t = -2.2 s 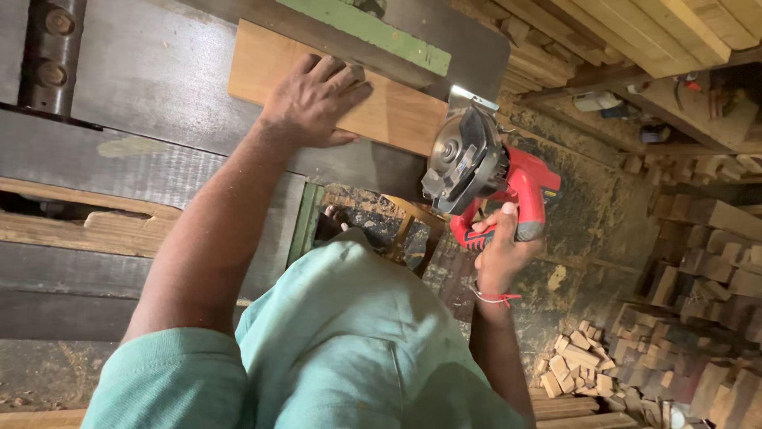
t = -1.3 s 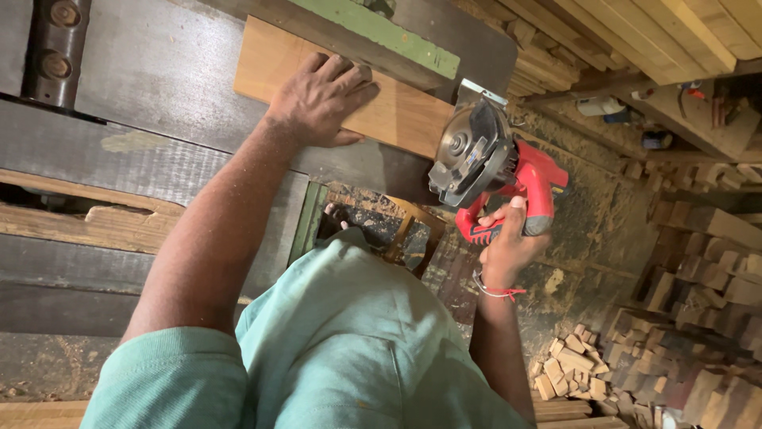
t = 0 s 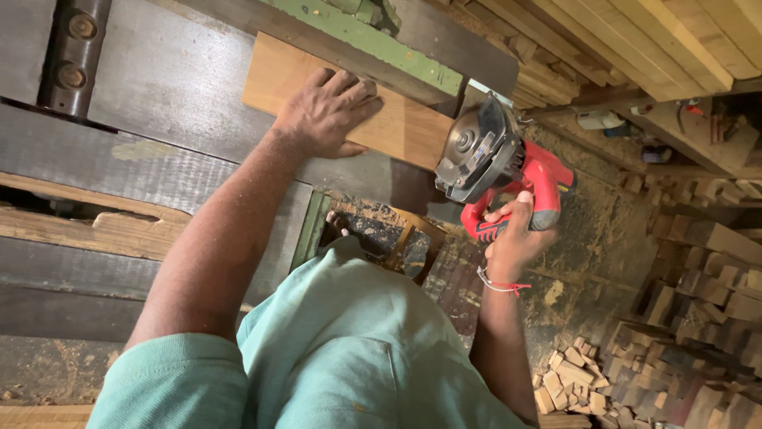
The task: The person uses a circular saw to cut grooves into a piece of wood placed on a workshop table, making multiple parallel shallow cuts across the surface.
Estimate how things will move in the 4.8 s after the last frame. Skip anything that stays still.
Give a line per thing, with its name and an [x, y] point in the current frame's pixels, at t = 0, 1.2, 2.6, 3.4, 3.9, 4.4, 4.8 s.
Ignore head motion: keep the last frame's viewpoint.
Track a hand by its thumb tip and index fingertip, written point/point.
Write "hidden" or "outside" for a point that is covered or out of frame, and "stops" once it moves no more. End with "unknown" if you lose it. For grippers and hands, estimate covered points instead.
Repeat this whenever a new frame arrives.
red circular saw: [505, 163] [537, 129] [500, 206] [501, 192] [502, 185] [506, 175] [509, 166]
right hand: [523, 196]/[523, 187] [573, 152]/[573, 154] [513, 241]/[514, 233] [518, 228]/[531, 209] [521, 219]/[530, 203] [526, 208]/[533, 193] [530, 202]/[538, 187]

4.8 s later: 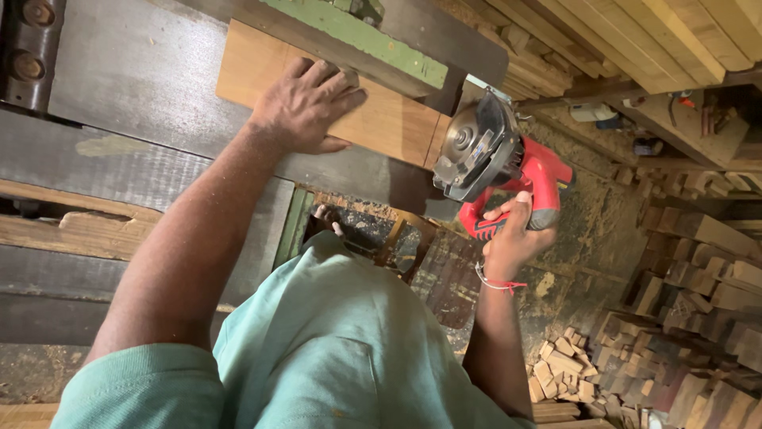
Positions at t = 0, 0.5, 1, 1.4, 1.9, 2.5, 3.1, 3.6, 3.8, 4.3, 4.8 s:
red circular saw: [502, 158] [504, 147] [509, 126] [525, 135] [494, 227] [495, 218] [499, 207] [500, 197] [501, 193] [507, 176] [520, 134]
right hand: [523, 196]/[532, 180] [526, 185]/[537, 163] [534, 159]/[537, 148] [555, 160]/[556, 150] [503, 265]/[509, 254] [501, 251]/[507, 244] [506, 240]/[513, 233] [513, 231]/[515, 225] [517, 226]/[518, 219] [524, 210]/[530, 196] [544, 160]/[547, 152]

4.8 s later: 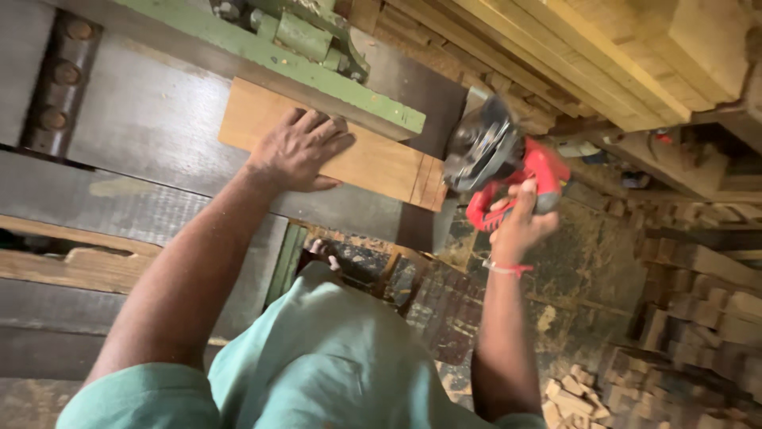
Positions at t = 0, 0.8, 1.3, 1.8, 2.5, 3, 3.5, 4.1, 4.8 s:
red circular saw: [505, 158] [541, 296] [553, 317] [534, 308] [482, 268] [481, 271] [475, 267] [475, 264] [474, 256]
short wooden board: [337, 145] [342, 166] [340, 199] [349, 155] stops
left hand: [336, 186]/[350, 133] [333, 212]/[348, 144] [322, 231]/[359, 186] [363, 187]/[374, 143] [369, 202]/[378, 152] stops
right hand: [529, 182]/[532, 174] [563, 322]/[571, 307] [574, 348]/[580, 330] [559, 339]/[566, 320] [496, 302]/[498, 292] [496, 321]/[498, 291] [481, 299]/[480, 294] [481, 297]/[483, 295] [480, 291]/[483, 287]

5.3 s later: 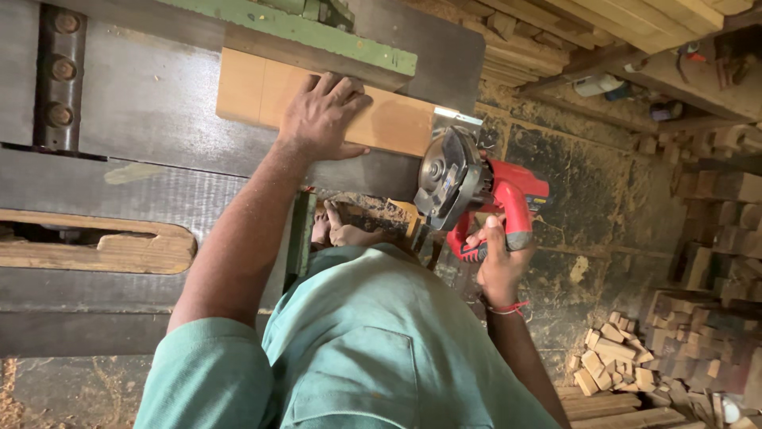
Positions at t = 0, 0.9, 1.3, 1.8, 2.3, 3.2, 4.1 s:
red circular saw: [480, 187] [479, 179] [479, 174] [479, 170] [480, 167] [478, 159] [481, 152]
right hand: [492, 219]/[497, 218] [494, 210]/[498, 204] [496, 205]/[498, 204] [497, 202]/[498, 200] [499, 196]/[499, 195] [499, 186]/[499, 186] [502, 180]/[502, 181]

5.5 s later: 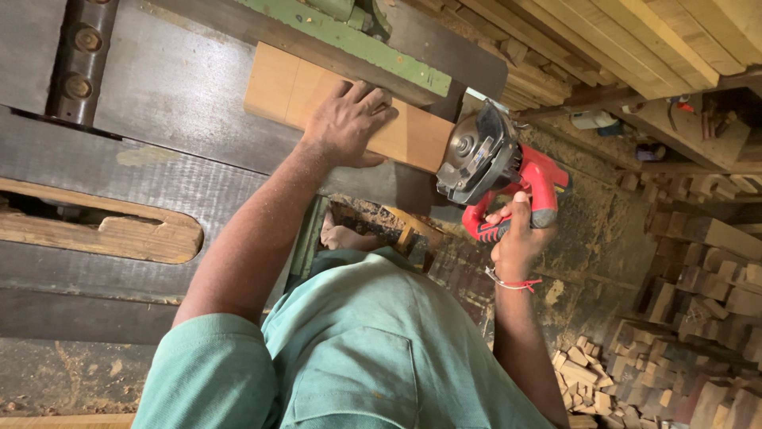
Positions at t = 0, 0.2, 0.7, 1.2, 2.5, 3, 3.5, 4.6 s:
red circular saw: [502, 166] [504, 164] [504, 160] [505, 156] [511, 137] [540, 134] [498, 227] [501, 213]
right hand: [521, 195]/[525, 180] [522, 195]/[527, 180] [523, 191]/[529, 176] [524, 187]/[529, 173] [537, 163]/[540, 153] [572, 159]/[571, 153] [507, 260]/[512, 253] [512, 240]/[516, 238]

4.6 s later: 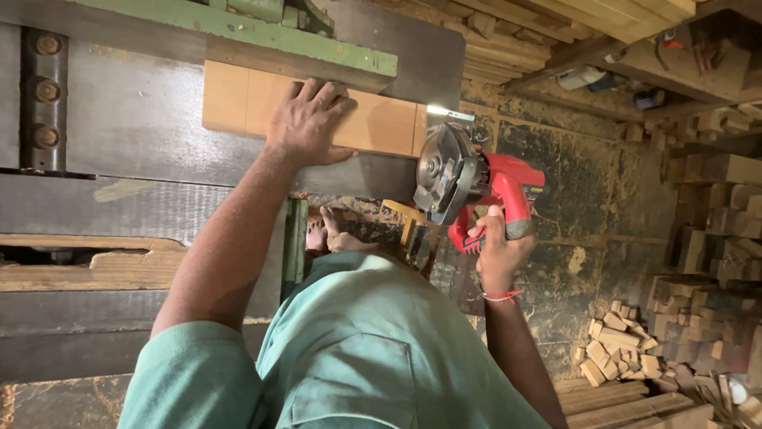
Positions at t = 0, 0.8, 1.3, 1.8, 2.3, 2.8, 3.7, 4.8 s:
red circular saw: [477, 182] [476, 171] [476, 164] [476, 159] [475, 152] [476, 146] [477, 137] [478, 124]
right hand: [493, 207]/[496, 204] [494, 197]/[495, 193] [496, 190]/[496, 186] [496, 183]/[497, 178] [496, 177]/[496, 169] [497, 171]/[500, 159] [497, 160]/[501, 150] [500, 147]/[503, 137]

